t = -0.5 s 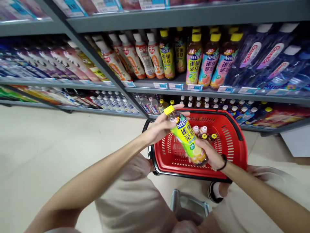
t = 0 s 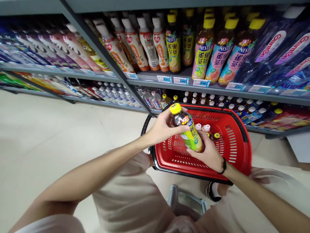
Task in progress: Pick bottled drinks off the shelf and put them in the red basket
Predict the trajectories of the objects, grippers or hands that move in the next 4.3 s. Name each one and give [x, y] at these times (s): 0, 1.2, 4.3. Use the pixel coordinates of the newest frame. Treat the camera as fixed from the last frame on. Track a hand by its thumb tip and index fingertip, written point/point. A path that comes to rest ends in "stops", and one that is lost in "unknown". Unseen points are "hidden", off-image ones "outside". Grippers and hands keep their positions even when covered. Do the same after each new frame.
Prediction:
Nestea bottle with yellow-green label: [187, 129] [194, 137] [195, 137]
left hand: [190, 129]/[187, 112] [189, 122]/[187, 112] [145, 114]/[143, 117]
right hand: [187, 149]/[192, 133] [200, 136]/[184, 154] [255, 135]/[258, 141]

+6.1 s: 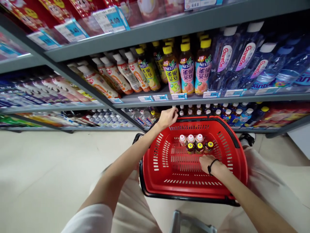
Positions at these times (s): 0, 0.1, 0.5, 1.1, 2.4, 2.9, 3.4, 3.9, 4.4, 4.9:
Nestea bottle with yellow-pink label: [172, 72] [172, 72] [171, 72] [160, 151] [173, 134] [173, 138] [173, 139] [175, 139] stops
left hand: [175, 111]/[176, 110] [175, 102]/[175, 99] [179, 79]/[164, 67] [171, 148]/[157, 127] [180, 133]/[169, 117] [179, 137]/[170, 119] [180, 136]/[170, 118] [181, 137]/[172, 121] stops
right hand: [204, 165]/[201, 166] [203, 165]/[201, 166] [200, 166]/[200, 165] [189, 149]/[181, 153] [174, 152]/[176, 143] [175, 155]/[176, 145] [174, 154]/[176, 146] [175, 155]/[177, 146] [174, 157]/[176, 146] [175, 156]/[177, 151]

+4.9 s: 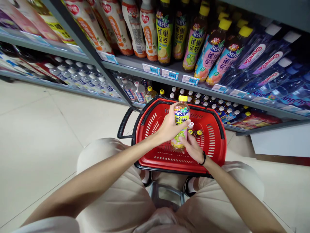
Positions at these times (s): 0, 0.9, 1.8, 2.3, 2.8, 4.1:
Nestea bottle with yellow-pink label: [181, 123] [181, 123] [181, 119] [182, 119] [183, 120] [174, 130]
left hand: [189, 122]/[181, 104] [189, 122]/[182, 105] [191, 120]/[181, 103] [188, 113]/[179, 102] [189, 115]/[179, 104] [172, 129]/[169, 116]
right hand: [178, 137]/[175, 133] [177, 138]/[175, 132] [173, 144]/[178, 130] [179, 141]/[180, 133] [179, 141]/[178, 130] [171, 146]/[175, 131]

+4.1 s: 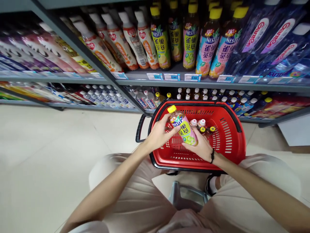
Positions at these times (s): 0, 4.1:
Nestea bottle with yellow-pink label: [183, 127] [209, 110]
right hand: [183, 144]/[185, 128] [207, 118]/[205, 113]

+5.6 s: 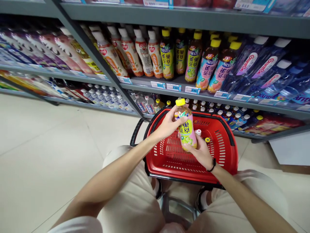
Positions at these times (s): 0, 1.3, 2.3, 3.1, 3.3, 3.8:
Nestea bottle with yellow-pink label: [186, 126] [184, 128] [186, 128] [187, 123] [187, 123] [180, 121]
left hand: [189, 117]/[188, 106] [189, 120]/[187, 108] [182, 113]/[184, 108] [173, 110]/[174, 111] [168, 104]/[176, 107] [171, 104]/[175, 110]
right hand: [183, 143]/[185, 133] [182, 146]/[183, 137] [192, 138]/[188, 135] [205, 129]/[192, 141] [204, 129]/[191, 138] [188, 142]/[193, 129]

